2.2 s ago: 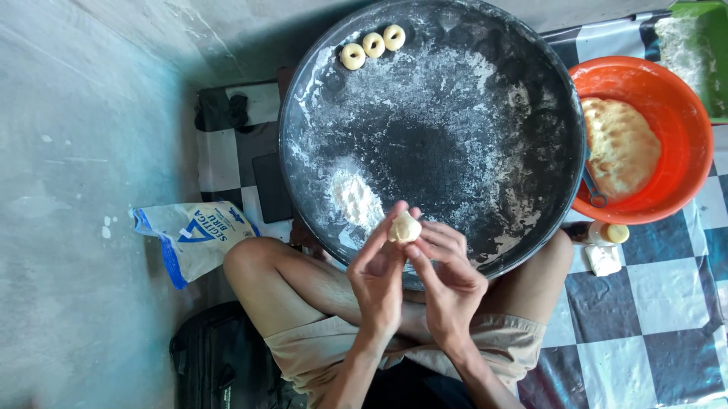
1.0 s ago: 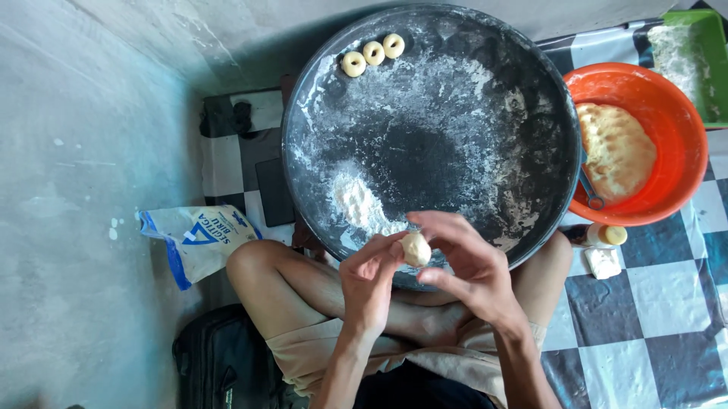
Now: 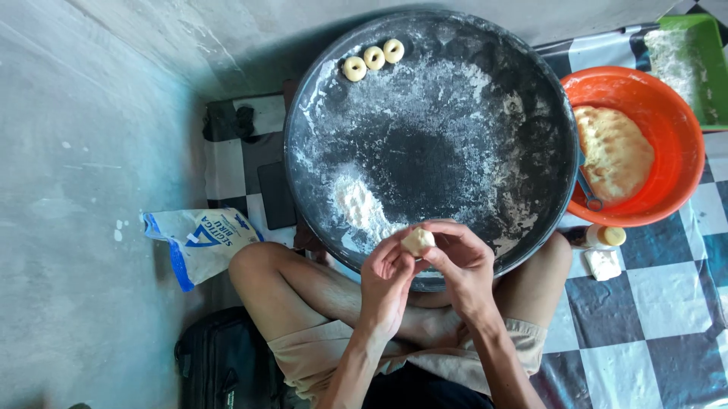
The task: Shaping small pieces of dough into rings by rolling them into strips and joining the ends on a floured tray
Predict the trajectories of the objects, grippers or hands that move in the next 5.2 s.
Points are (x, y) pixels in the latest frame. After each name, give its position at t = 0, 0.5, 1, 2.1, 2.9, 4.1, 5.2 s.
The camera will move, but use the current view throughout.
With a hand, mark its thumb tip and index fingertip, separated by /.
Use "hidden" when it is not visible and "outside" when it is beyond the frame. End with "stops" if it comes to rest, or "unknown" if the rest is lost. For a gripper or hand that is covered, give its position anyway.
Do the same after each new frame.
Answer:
small piece of pale dough: (417, 241) (406, 237) (415, 229) hidden (420, 181) (425, 167) (432, 186)
left hand: (411, 252)/(410, 239) (401, 251)/(399, 233) (406, 248)/(397, 229) (394, 250)/(389, 268) (392, 246)/(389, 268) (391, 250)/(390, 268) (389, 243)/(388, 265)
right hand: (425, 248)/(426, 227) (411, 252)/(421, 232) (409, 240)/(423, 222) (377, 117)/(396, 78) (389, 216)/(411, 165) (377, 195)/(402, 141) (395, 231)/(405, 183)

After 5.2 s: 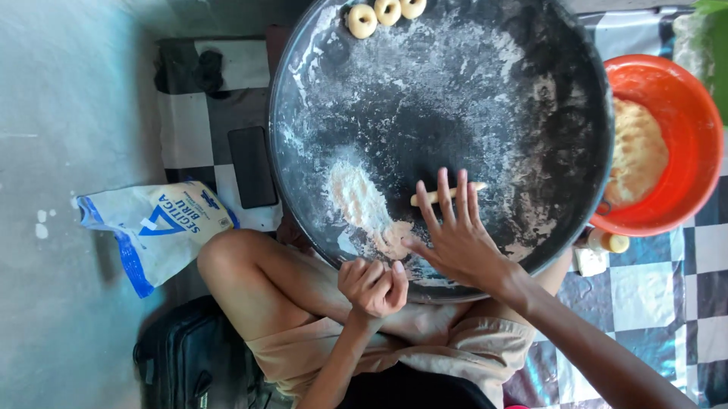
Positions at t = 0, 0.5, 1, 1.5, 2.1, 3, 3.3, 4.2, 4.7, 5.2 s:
small piece of pale dough: (448, 193) (433, 125) (451, 194) (448, 194) (447, 139) (450, 143) (447, 137) (453, 170) (445, 126) (449, 182)
right hand: (400, 243)/(415, 185) (380, 82)/(408, 33) (397, 235)/(408, 176) (389, 224)/(412, 166) (381, 98)/(414, 49) (410, 106)/(420, 53) (403, 99)/(421, 49) (442, 170)/(472, 124) (449, 87)/(481, 43) (429, 205)/(447, 154)

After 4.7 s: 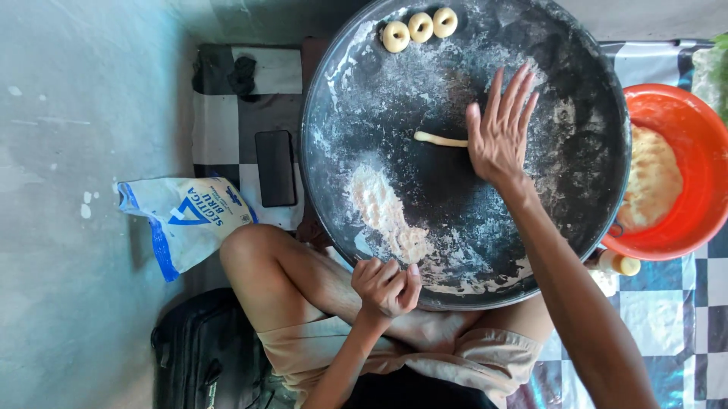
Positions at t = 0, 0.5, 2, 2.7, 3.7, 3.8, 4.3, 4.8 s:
small piece of pale dough: (468, 143) (468, 197) (467, 191) (475, 185) (480, 243) (477, 248) (464, 280) (463, 294)
left hand: (414, 266)/(399, 289) (413, 268)/(403, 292) (411, 273)/(412, 286) (411, 198)/(409, 192) (464, 236)/(462, 210) (470, 244)/(463, 212) (446, 276)/(448, 248) (458, 314)/(454, 275)
right hand: (475, 107)/(507, 67) (447, 217)/(467, 170) (483, 179)/(486, 158) (523, 195)/(527, 188) (483, 243)/(486, 232) (478, 247)/(476, 241) (470, 292)/(470, 273) (467, 299)/(468, 278)

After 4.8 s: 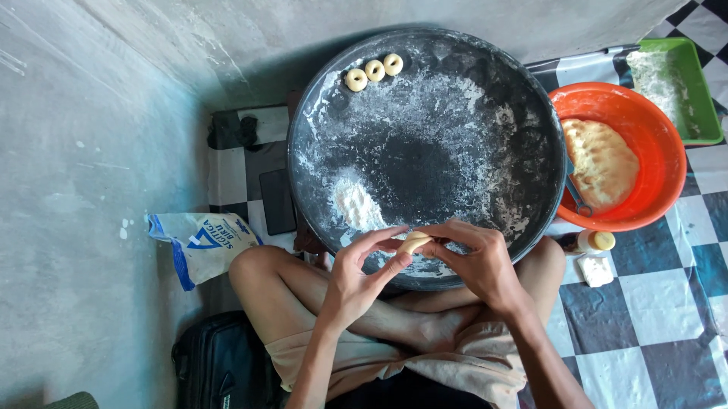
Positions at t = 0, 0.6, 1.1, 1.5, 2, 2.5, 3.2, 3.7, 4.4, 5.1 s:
small piece of pale dough: (414, 243) (417, 253) (403, 242) (412, 265) (416, 269) (420, 273) (415, 285) (408, 286) (424, 299) (394, 279)
left hand: (412, 259)/(407, 231) (410, 259)/(406, 247) (413, 267)/(408, 235) (409, 271)/(417, 251) (413, 275)/(413, 255) (409, 287)/(411, 259) (410, 291)/(417, 275) (405, 293)/(405, 265) (405, 323)/(399, 311) (390, 287)/(379, 272)
right hand: (420, 248)/(416, 230) (419, 260)/(418, 243) (420, 251)/(412, 244) (417, 268)/(403, 243) (425, 278)/(415, 245) (435, 288)/(423, 251) (427, 294)/(421, 278) (426, 301)/(421, 279) (427, 304)/(442, 296) (414, 311)/(413, 280)

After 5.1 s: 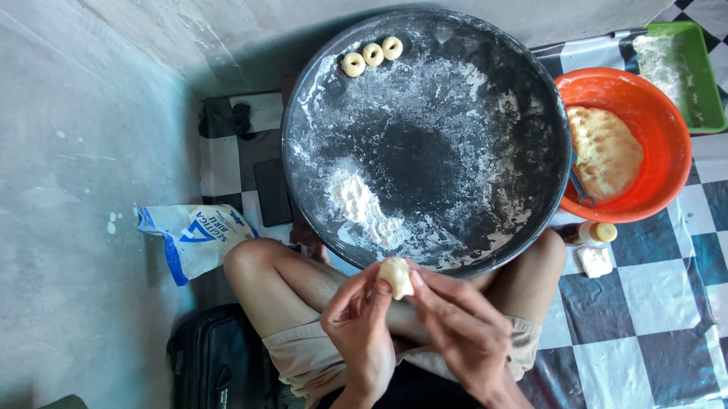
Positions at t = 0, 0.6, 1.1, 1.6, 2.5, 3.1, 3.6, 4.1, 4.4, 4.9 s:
small piece of pale dough: (395, 276) (417, 278) (391, 283) (437, 281) (399, 276) (390, 266) (359, 297) (365, 303) (372, 321) (353, 338)
left hand: (389, 283)/(378, 268) (417, 297)/(408, 269) (383, 287)/(389, 263) (403, 291)/(427, 265) (382, 266)/(393, 257) (369, 253)/(398, 248) (348, 255)/(371, 303) (343, 264)/(378, 298) (360, 320)/(384, 327) (404, 368)/(372, 337)
right hand: (415, 310)/(415, 278) (423, 311)/(431, 303) (436, 320)/(422, 295) (424, 303)/(432, 269) (434, 306)/(415, 274) (465, 273)/(449, 299) (417, 334)/(415, 312) (417, 356)/(413, 334) (422, 390)/(413, 380) (427, 404)/(412, 396)

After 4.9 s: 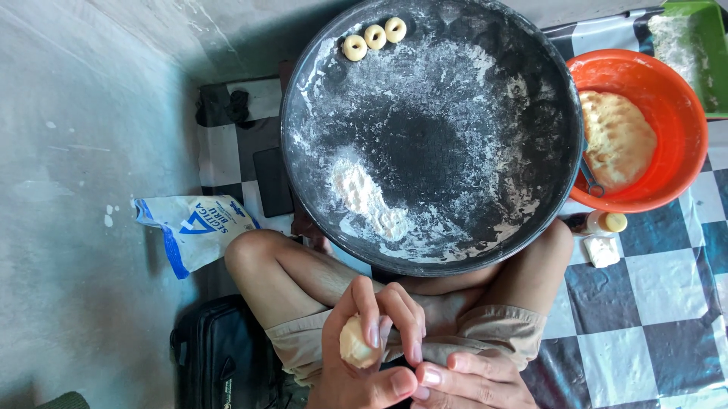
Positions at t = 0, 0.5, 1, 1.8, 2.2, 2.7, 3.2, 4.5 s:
small piece of pale dough: (358, 342) (364, 337) (360, 373) hidden hidden hidden hidden hidden
left hand: (413, 377)/(377, 339) (424, 373)/(380, 338) (434, 374)/(379, 373) (393, 274)/(420, 245) (420, 269)/(459, 236) (413, 209)/(445, 175) (416, 197)/(472, 172) (382, 180)/(403, 147)
right hand: (433, 402)/(418, 393) outside/(423, 399) (482, 388)/(439, 396) (346, 347)/(339, 247) (374, 315)/(357, 225) (358, 314)/(326, 240) (373, 223)/(347, 166) (362, 253)/(342, 189)

